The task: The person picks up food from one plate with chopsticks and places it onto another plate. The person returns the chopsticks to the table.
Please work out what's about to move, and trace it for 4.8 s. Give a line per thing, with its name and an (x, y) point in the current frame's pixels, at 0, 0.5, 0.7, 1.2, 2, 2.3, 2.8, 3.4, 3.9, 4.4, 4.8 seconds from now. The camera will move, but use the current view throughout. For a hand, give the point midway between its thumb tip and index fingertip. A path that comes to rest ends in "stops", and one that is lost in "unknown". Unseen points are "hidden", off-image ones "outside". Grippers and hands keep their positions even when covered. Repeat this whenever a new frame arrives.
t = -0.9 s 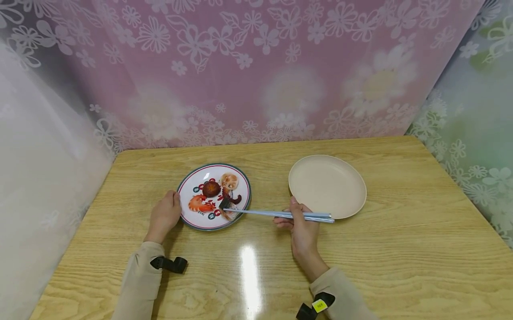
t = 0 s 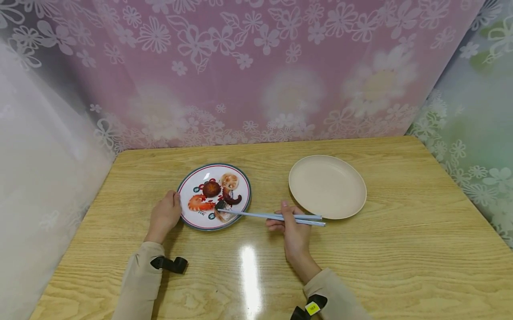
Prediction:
pair of light blue chopsticks: (272, 217) (264, 217) (263, 216) (269, 217) (285, 221) (296, 219) (283, 229) (280, 228) (275, 228) stops
right hand: (285, 207) (276, 207) (275, 207) (281, 208) (295, 215) (304, 214) (283, 230) (283, 234) (278, 234) stops

